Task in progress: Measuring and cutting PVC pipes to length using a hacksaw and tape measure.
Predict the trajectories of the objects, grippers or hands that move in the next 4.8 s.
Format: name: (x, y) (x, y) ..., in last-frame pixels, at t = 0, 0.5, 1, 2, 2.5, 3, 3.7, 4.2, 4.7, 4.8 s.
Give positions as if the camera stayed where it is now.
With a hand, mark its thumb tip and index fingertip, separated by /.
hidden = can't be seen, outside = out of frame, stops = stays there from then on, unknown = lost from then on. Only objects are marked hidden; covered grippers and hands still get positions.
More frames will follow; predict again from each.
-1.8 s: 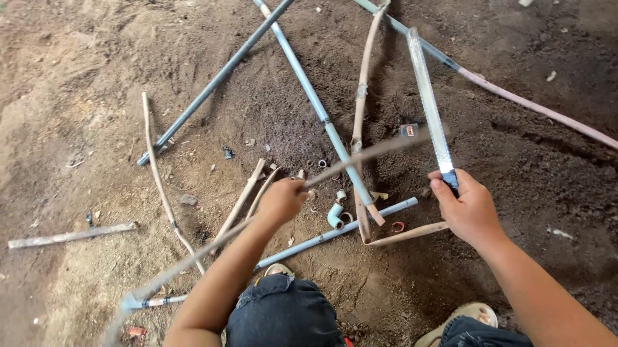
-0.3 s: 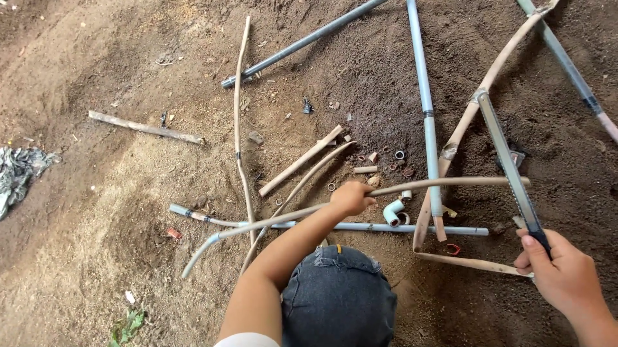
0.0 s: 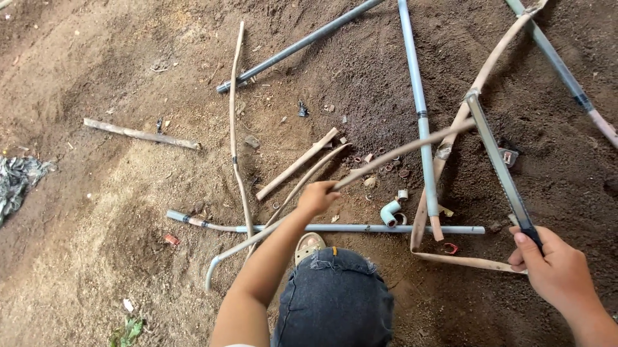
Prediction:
hand saw with black handle: (502, 171) (500, 174) (495, 168) (496, 165) (498, 166) (500, 159) (496, 162) (470, 186) (459, 187) (464, 189)
long curved beige pipe with blue joint: (311, 202) (266, 203) (248, 191) stops
left hand: (339, 194)/(338, 187) (288, 185)/(283, 175) (334, 238)/(332, 250) (340, 234)/(347, 243) (339, 231)/(342, 242) (341, 229)/(345, 238) (341, 228)/(345, 236) (342, 209)/(347, 206) (341, 193)/(343, 191) (338, 187)/(341, 185)
right hand: (522, 236)/(514, 231) (519, 236)/(511, 232) (515, 231)/(506, 226) (517, 227)/(510, 221) (519, 228)/(512, 226) (522, 217)/(517, 215) (520, 221)/(516, 216) (494, 245)/(488, 245) (476, 236)/(470, 245) (476, 237)/(471, 245)

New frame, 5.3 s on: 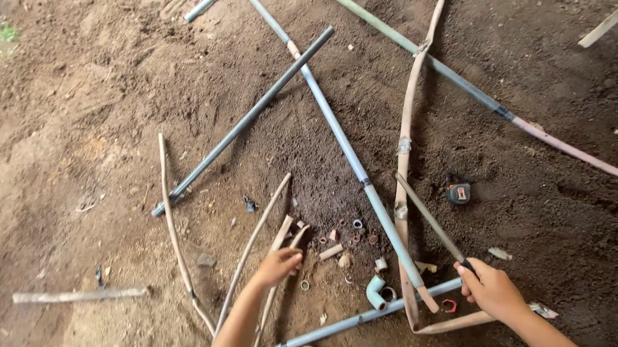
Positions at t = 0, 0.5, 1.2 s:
hand saw with black handle: (435, 224) (430, 197) (431, 188)
left hand: (298, 258)/(301, 252) (267, 203)/(263, 199) (256, 202)/(254, 196)
right hand: (463, 271)/(455, 272) (456, 249)/(452, 249) (467, 232)/(463, 237)

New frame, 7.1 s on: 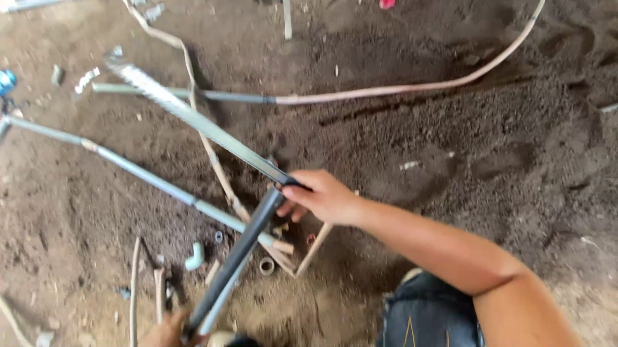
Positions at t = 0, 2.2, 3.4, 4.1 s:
hand saw with black handle: (208, 128) (209, 124) (186, 138) (184, 124)
straight dark gray PVC pipe: (214, 289) (190, 293) (203, 288) (206, 277)
right hand: (284, 193)/(279, 193) (261, 170)/(258, 176) (271, 184)/(268, 184) (267, 175)/(265, 181)

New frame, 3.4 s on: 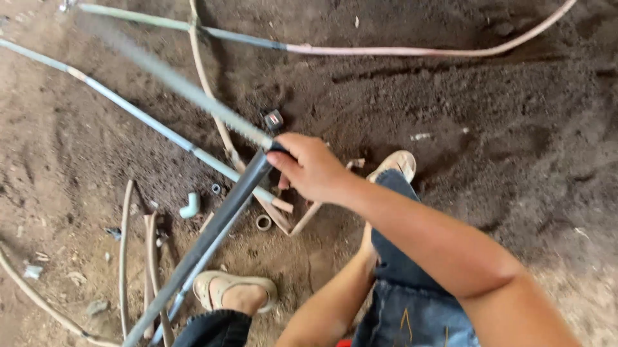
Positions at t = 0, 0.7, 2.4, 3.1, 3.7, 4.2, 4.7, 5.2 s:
hand saw with black handle: (185, 89) (183, 72) (199, 78) (215, 80) (285, 25) (359, 74) (295, 153) (281, 193)
straight dark gray PVC pipe: (193, 255) (197, 245) (196, 256) (200, 242) (146, 278) (148, 263) (167, 274) (185, 285)
left hand: (378, 220)/(374, 218) (352, 210)/(358, 213) (381, 325)/(373, 282) (239, 218)/(232, 217) (173, 263)/(168, 260) (175, 249)/(167, 255) unknown
right hand: (276, 153)/(272, 153) (272, 143)/(270, 149) (277, 140)/(273, 140) (282, 146)/(276, 148) (331, 116)/(318, 111) (381, 141)/(373, 136) (326, 203)/(318, 202) (292, 235)/(279, 236)

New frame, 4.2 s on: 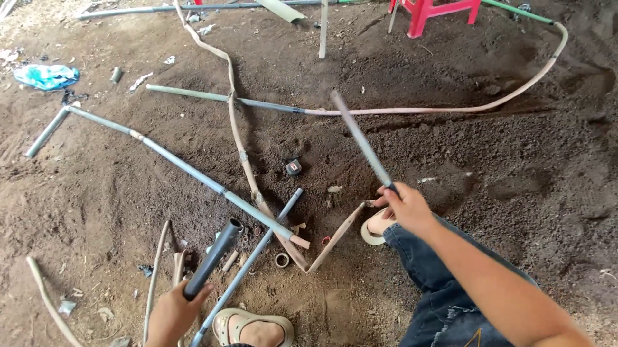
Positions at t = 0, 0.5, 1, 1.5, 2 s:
hand saw with black handle: (364, 144) (315, 206) (302, 237) (276, 226) (251, 256)
straight dark gray PVC pipe: (183, 301) (198, 313) (212, 326) outside outside
right hand: (386, 194)/(379, 190) (341, 249)/(334, 249) (311, 274)/(299, 275) (303, 295)/(290, 284) (294, 297)/(286, 288)

